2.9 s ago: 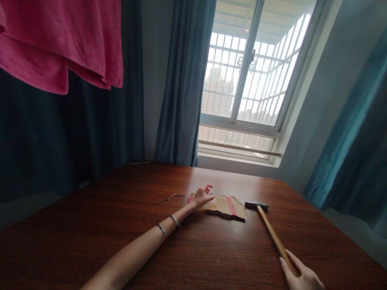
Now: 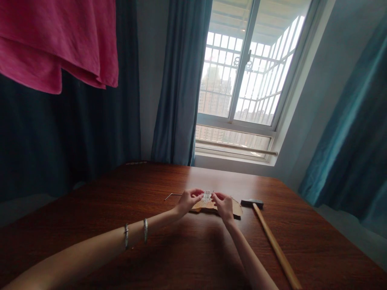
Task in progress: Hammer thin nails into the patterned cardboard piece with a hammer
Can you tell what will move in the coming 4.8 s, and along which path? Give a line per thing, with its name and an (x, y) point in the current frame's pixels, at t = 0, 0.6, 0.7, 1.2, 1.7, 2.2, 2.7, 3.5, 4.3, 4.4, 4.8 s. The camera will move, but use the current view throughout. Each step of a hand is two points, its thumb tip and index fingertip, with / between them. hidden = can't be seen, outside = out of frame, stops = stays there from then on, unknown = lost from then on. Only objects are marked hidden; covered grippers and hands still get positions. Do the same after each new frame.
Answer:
wooden-handled hammer: (267, 230) (267, 230) (267, 230) (267, 230) (267, 230) (267, 230) (267, 230) (259, 212) (228, 209) stops
left hand: (203, 196)/(204, 194) (205, 186)/(208, 184) (207, 188)/(209, 185) (211, 194)/(211, 191) (211, 194)/(211, 193) stops
right hand: (213, 194)/(210, 196) (213, 192)/(211, 192) (213, 192)/(210, 192) (212, 194)/(210, 194) (212, 196)/(210, 196) (215, 194)/(213, 193) (272, 244)/(277, 241) (267, 232)/(265, 227) (237, 225)/(234, 218) stops

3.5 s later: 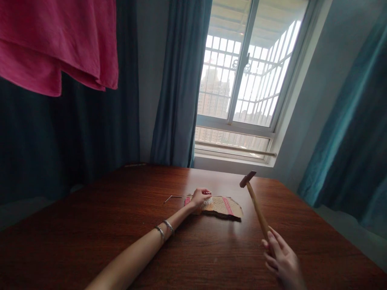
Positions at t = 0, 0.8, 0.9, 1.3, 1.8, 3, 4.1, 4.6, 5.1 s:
wooden-handled hammer: (259, 214) (229, 211) (229, 210) (228, 212) (228, 212) (263, 227) (260, 231) (262, 235) (262, 235)
left hand: (212, 196)/(212, 195) (212, 196)/(211, 196) (212, 196)/(211, 196) (211, 197)/(211, 196) (211, 197)/(211, 197) (209, 198)/(210, 195) (205, 195)/(208, 187) (176, 186)/(178, 185) (170, 198)/(167, 199)
right hand: (268, 234)/(266, 229) (239, 227)/(235, 220) (239, 227)/(235, 220) (238, 228)/(235, 222) (238, 228)/(234, 221) (270, 246)/(269, 244) (269, 252)/(269, 242) (250, 247)/(250, 235) (209, 254)/(213, 239)

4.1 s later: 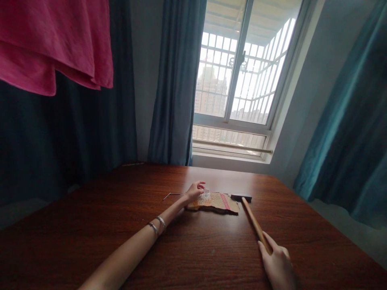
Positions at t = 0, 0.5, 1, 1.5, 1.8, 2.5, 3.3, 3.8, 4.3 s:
thin metal nail: (166, 196) (166, 196) (166, 195) (166, 196) (171, 195) (193, 206) (211, 193) stops
left hand: (203, 192)/(206, 184) (174, 183)/(176, 182) (168, 195)/(165, 196) (165, 196)/(166, 198) (173, 195)/(171, 197) (192, 206)/(190, 208) (194, 188)/(193, 191) (208, 189)/(207, 185) (211, 193)/(211, 192)
right hand: (264, 242)/(264, 234) (245, 238)/(246, 227) (207, 245)/(211, 232) (208, 245)/(211, 232) (211, 220)/(205, 215) (197, 207)/(195, 209) (211, 192)/(210, 194) stops

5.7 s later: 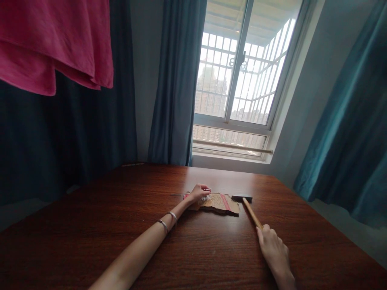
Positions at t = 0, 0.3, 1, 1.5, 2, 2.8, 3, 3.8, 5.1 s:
wooden-handled hammer: (257, 224) (253, 213) (229, 207) (228, 207) (227, 207) (227, 206) (227, 207) (252, 214) (251, 219)
left hand: (210, 193)/(211, 192) (210, 193)/(211, 192) (210, 193)/(211, 192) (210, 193)/(210, 193) (210, 193)/(211, 193) (210, 194)/(210, 194) (210, 194)/(210, 194) (199, 187)/(203, 184) (177, 195)/(176, 196)
right hand: (260, 231)/(263, 234) (254, 219)/(254, 222) (230, 211)/(232, 220) (229, 212)/(231, 221) (228, 212)/(228, 219) (229, 212)/(229, 219) (229, 213)/(228, 218) (254, 222)/(252, 212) (254, 227)/(250, 221)

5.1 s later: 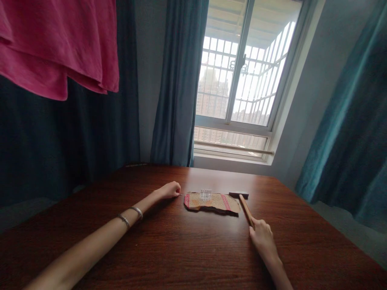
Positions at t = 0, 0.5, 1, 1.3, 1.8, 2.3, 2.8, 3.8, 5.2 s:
wooden-handled hammer: (251, 220) (252, 221) (252, 221) (252, 221) (252, 221) (252, 221) (252, 221) (252, 221) (242, 205)
thin metal nail: (181, 195) (192, 194) (199, 194) (210, 184) (215, 188) (214, 192) stops
left hand: (178, 195)/(178, 196) (192, 194)/(190, 196) (197, 197)/(195, 199) (200, 184)/(199, 187) (203, 176)/(204, 178) (202, 180)/(203, 181) (211, 189)/(211, 190) (212, 193)/(212, 192) (212, 193)/(212, 193)
right hand: (254, 227)/(250, 221) (216, 201)/(211, 199) (202, 198)/(199, 199) (213, 188)/(210, 188) (216, 192)/(214, 191) (214, 192)/(212, 193) (213, 194)/(212, 194) (213, 195)/(211, 195) (249, 218)/(246, 218)

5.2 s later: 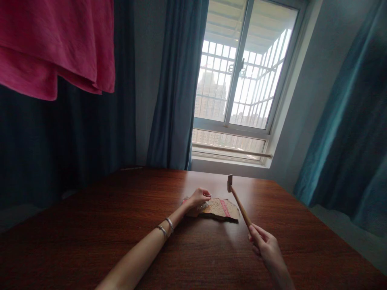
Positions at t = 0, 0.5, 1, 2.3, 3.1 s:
wooden-handled hammer: (243, 212) (230, 213) (229, 215) (228, 214) (254, 220)
right hand: (251, 227)/(247, 226) (240, 229)/(234, 228) (238, 230)/(233, 231) (237, 230)/(233, 232) (258, 231)/(259, 225)

